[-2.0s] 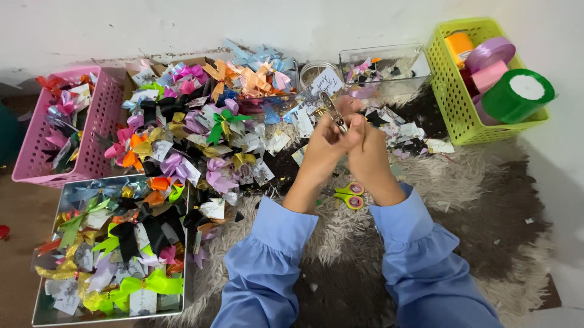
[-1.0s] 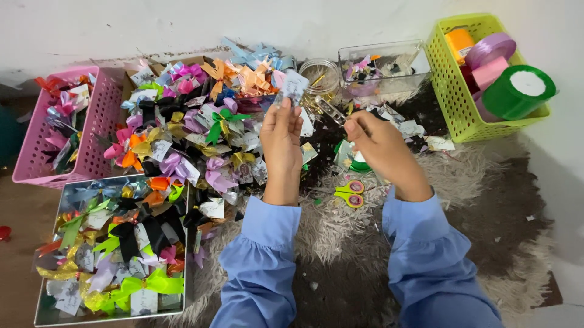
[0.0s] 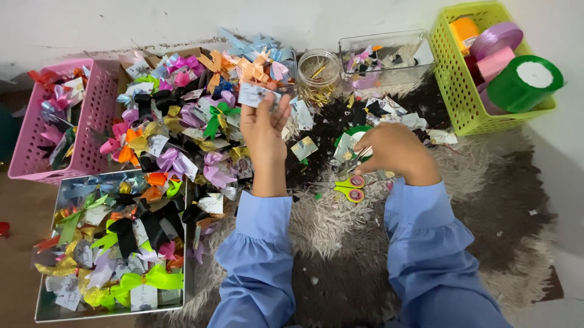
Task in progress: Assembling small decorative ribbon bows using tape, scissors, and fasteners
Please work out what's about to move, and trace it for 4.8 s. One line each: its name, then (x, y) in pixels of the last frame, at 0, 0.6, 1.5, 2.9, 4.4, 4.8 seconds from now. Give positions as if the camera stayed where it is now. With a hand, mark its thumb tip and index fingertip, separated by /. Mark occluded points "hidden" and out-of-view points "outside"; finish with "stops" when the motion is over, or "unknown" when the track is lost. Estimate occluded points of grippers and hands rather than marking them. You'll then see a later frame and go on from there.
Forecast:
white thank-you tag: (258, 97) (259, 94) (220, 99) (332, 125) (316, 95) (317, 88)
light blue ribbon bow: hidden hidden hidden (285, 110) (332, 127) (341, 108)
left hand: (270, 96)/(264, 87) (275, 94)/(269, 86) (223, 98)/(222, 90) (295, 120)/(292, 110) (326, 108)/(325, 114) (329, 110)/(331, 105)
right hand: (357, 171)/(359, 155) (382, 130)/(385, 119) (407, 122)/(410, 114) (397, 122)/(402, 114) (337, 131)/(350, 114) (358, 107)/(366, 96)

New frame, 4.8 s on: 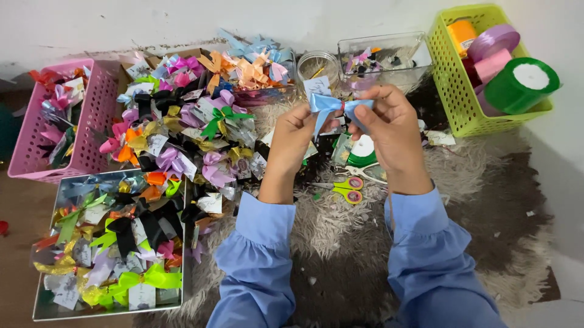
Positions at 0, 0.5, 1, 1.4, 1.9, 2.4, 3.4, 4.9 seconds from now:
white thank-you tag: (317, 88) (317, 91) (335, 112) (332, 102) (329, 92) (322, 95) hidden hidden
light blue ribbon bow: (340, 108) (339, 113) (344, 123) (339, 134) (347, 109) (344, 116) (335, 130) (337, 113)
left hand: (328, 111)/(330, 105) (333, 116)/(331, 109) (347, 128)/(346, 118) (341, 132)/(347, 126) (329, 108)/(340, 109) (333, 113)/(331, 104) (350, 133)/(353, 121) (340, 124)/(338, 118)
right hand: (357, 108)/(365, 97) (354, 119)/(370, 113) (362, 116)/(360, 119) (353, 122)/(354, 120) (356, 114)/(360, 107) (361, 117)/(363, 115) (354, 127)/(357, 125) (347, 124)/(353, 114)

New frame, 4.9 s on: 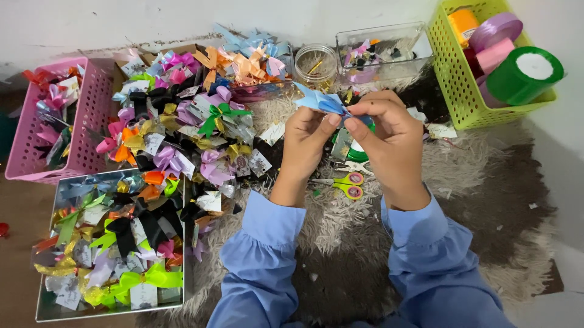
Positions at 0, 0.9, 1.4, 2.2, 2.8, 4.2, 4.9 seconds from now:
light blue ribbon bow: (334, 107) (334, 105) (336, 106) (325, 98) (342, 102) (338, 94) (337, 97)
left hand: (338, 118)/(336, 112) (340, 120)/(341, 111) (339, 115)/(338, 120) (329, 103)/(329, 107) (346, 109)/(342, 120) (325, 100)/(316, 91) (327, 104)/(321, 94)
right hand: (345, 118)/(350, 107) (348, 119)/(355, 113) (349, 118)/(356, 110) (350, 110)/(340, 97) (352, 103)/(354, 101) (347, 103)/(363, 72) (351, 101)/(359, 77)

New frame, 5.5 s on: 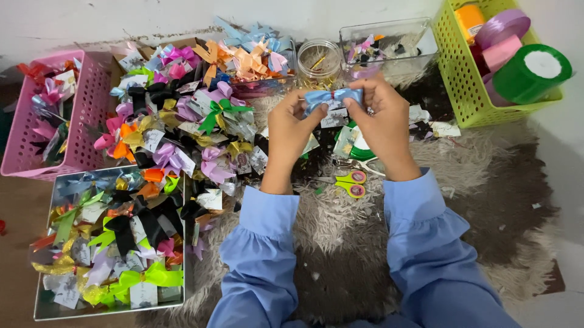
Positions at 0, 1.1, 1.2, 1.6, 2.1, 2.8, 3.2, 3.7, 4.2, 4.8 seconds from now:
light blue ribbon bow: (333, 97) (319, 95) (302, 79) (250, 65) stops
pale green printed card: (345, 142) (345, 142) (345, 142) (345, 142) (345, 142) (345, 142) (346, 137) (381, 126) (368, 144) (350, 153)
left hand: (325, 106)/(319, 93) (327, 117)/(326, 117) (328, 116)/(327, 116) (326, 120)/(325, 117) (329, 116)/(330, 115) (298, 102)/(307, 106) (336, 146)/(319, 124) (305, 146)/(302, 129) (309, 149)/(301, 129) (313, 148)/(309, 128)
right hand: (348, 100)/(351, 83) (332, 101)/(342, 88) (313, 82)/(320, 69) (260, 64)/(260, 57) (275, 56)/(272, 44) (363, 133)/(372, 132) (350, 134)/(354, 133) (388, 123)/(387, 127) (374, 140)/(371, 143) (371, 142)/(367, 131)

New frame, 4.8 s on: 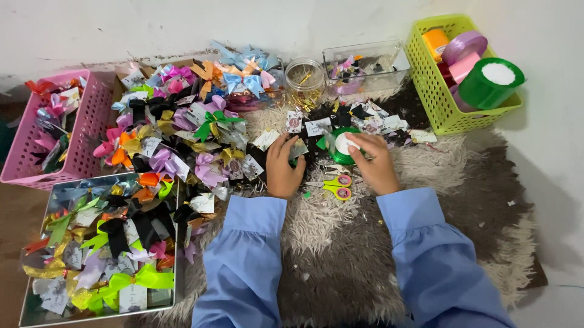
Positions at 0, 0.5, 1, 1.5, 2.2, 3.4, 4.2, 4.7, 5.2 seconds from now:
metal hole punch: (341, 169) (351, 171) (362, 164) (360, 163) (329, 154) (340, 157) (326, 151) (323, 154) (320, 161)
left hand: (300, 155)/(295, 136) (296, 155)/(296, 140) (299, 153)/(301, 142) (297, 151)/(298, 139) (329, 169)/(327, 155) (334, 169)/(332, 155) (323, 163)/(323, 150) (318, 160)/(318, 149) (318, 162)/(319, 148)
right hand: (352, 148)/(348, 138) (364, 184)/(361, 161) (356, 170)/(353, 160) (354, 159)/(354, 153) (343, 164)/(343, 155) (348, 155)/(347, 156) (383, 67)/(379, 52) (338, 144)/(333, 137) (334, 161)/(328, 152)

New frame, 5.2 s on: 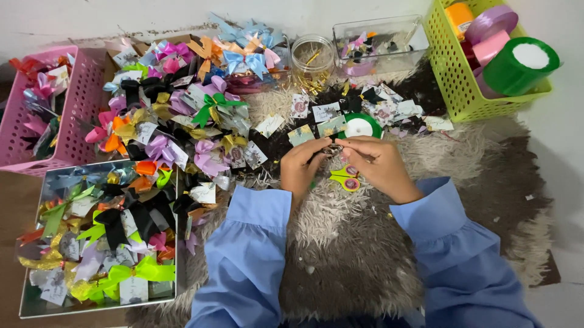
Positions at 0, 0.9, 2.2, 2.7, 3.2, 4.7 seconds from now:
metal hole punch: (328, 150) (333, 155) (343, 152) (365, 93) (376, 19) (367, 43)
left hand: (326, 151)/(329, 137) (327, 153)/(333, 143) (340, 148)/(340, 144) (364, 88)/(367, 85) outside/(376, 10) (371, 36)/(353, 34)
right hand: (345, 151)/(339, 141) (352, 158)/(345, 148) (354, 148)/(348, 124) (374, 77)/(384, 58) (394, 2)/outside (380, 39)/(381, 31)

